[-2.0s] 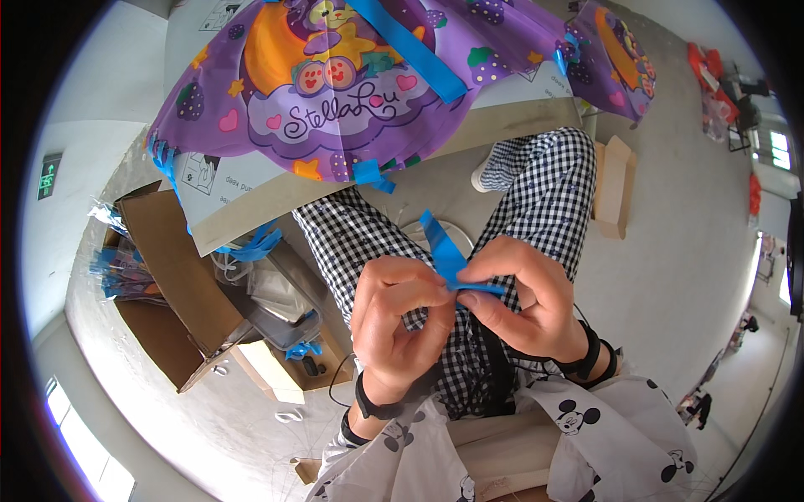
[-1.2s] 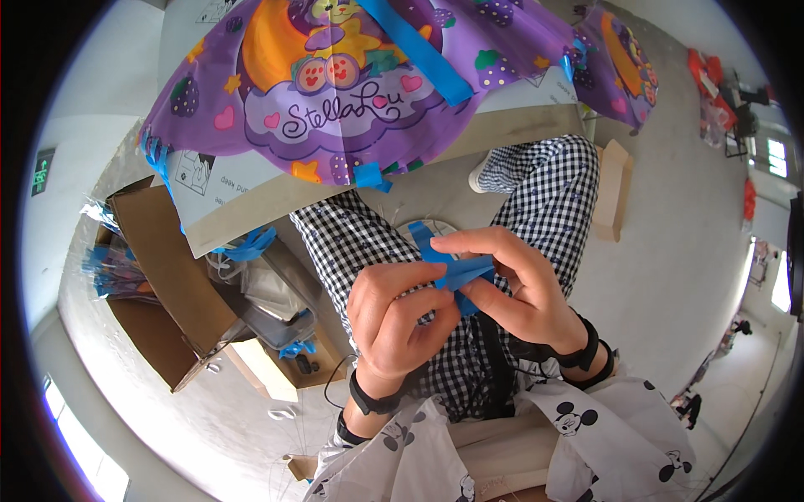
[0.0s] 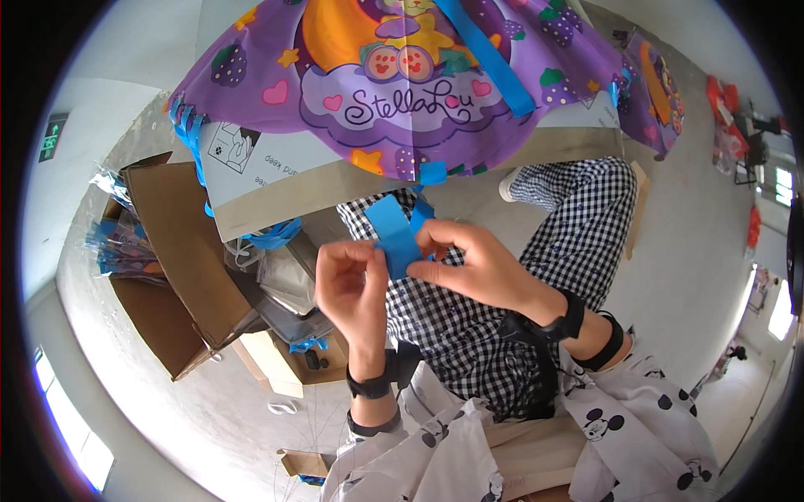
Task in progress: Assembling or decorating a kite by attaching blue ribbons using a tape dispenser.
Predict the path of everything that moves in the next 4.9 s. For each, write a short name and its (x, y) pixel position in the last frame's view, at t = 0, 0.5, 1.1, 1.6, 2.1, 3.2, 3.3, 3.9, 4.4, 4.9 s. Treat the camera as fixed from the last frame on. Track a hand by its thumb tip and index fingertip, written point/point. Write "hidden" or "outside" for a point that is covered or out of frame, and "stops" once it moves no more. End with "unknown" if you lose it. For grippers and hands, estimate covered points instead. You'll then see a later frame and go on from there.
long blue ribbon: (400, 241) (443, 228) (398, 271) (365, 270) (356, 274) (346, 277) (347, 276) (328, 290) (331, 282) (330, 282)
left hand: (379, 253)/(365, 251) (444, 293)/(422, 253) (268, 355)/(262, 349) (387, 193)/(388, 198) (387, 181)/(386, 195) (387, 179)/(380, 198) (388, 179)/(381, 198) (388, 214)/(393, 188) (389, 218)/(396, 180) (390, 219)/(398, 179)
right hand: (415, 277)/(415, 253) (461, 172)/(443, 179) (486, 166)/(469, 174) (400, 193)/(415, 194) (404, 198)/(400, 177) (405, 203)/(403, 172) stops

